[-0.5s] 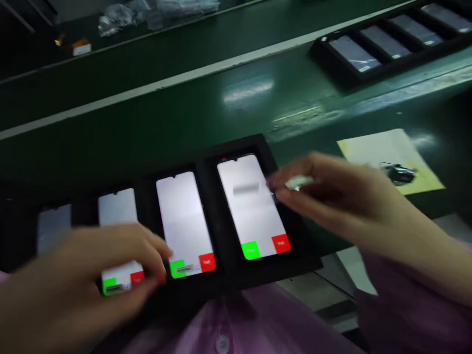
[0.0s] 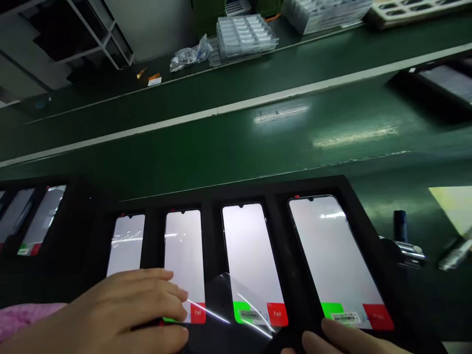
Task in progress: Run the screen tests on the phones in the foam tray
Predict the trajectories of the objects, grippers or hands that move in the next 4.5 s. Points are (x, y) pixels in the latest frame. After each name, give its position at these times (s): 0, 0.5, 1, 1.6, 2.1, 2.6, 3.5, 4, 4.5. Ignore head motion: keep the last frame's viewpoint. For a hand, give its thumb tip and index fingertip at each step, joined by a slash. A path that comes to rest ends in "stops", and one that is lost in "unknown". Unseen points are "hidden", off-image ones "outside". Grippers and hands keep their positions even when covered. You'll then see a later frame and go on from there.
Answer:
clear screen film with barcode label: hidden (246, 260) (260, 199) (249, 228) (255, 244) stops
clear screen film with barcode label: (184, 261) (184, 261) (184, 261) (178, 269) (161, 309) (186, 272) (187, 221) (189, 250) (189, 250)
clear screen film with barcode label: (126, 248) (126, 248) (126, 248) (126, 248) (126, 248) (126, 248) (75, 303) (42, 326) hidden

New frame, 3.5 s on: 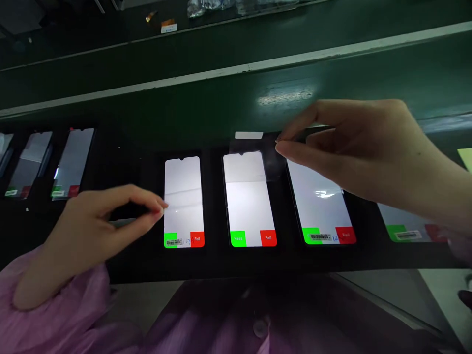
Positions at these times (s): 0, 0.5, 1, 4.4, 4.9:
clear screen film with barcode label: (249, 162) (244, 195) stops
clear screen film with barcode label: (182, 211) (156, 245) hidden (183, 199) (183, 199)
left hand: (161, 210)/(160, 206) (84, 269)/(102, 270) (123, 172)/(130, 159) (212, 238)/(195, 201) (244, 271)/(248, 237)

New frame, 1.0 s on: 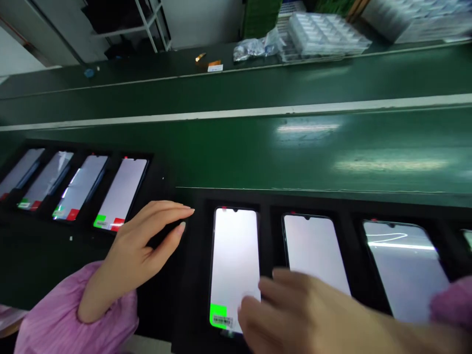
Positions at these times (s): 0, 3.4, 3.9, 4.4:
left hand: (179, 225)/(192, 213) (288, 349)/(275, 295) outside outside/(279, 353)

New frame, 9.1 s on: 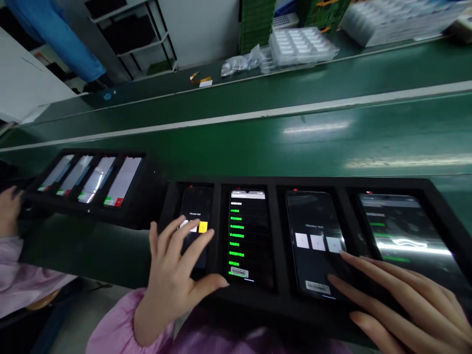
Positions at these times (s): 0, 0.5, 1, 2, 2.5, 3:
left hand: (225, 270)/(213, 232) (257, 302)/(241, 256) (266, 309)/(251, 256) unknown

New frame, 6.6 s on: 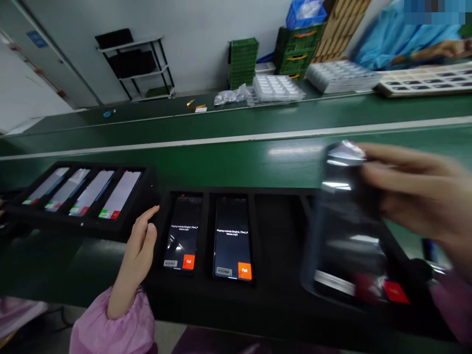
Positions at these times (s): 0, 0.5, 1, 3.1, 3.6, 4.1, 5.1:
left hand: (153, 222)/(157, 208) (144, 226)/(144, 208) (207, 272)/(211, 247) (219, 315)/(213, 264) (156, 281)/(161, 251) (197, 207)/(192, 205) (170, 218)/(172, 205)

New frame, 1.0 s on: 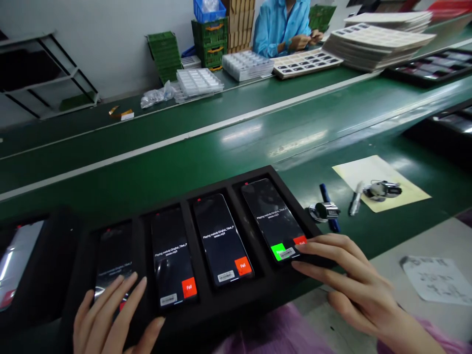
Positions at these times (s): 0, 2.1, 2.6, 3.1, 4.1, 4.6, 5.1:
left hand: (155, 308)/(142, 284) outside/(157, 297) outside/(89, 315) (121, 242)/(122, 238) (97, 266)/(97, 248) (104, 269)/(106, 250) (155, 252)/(159, 232)

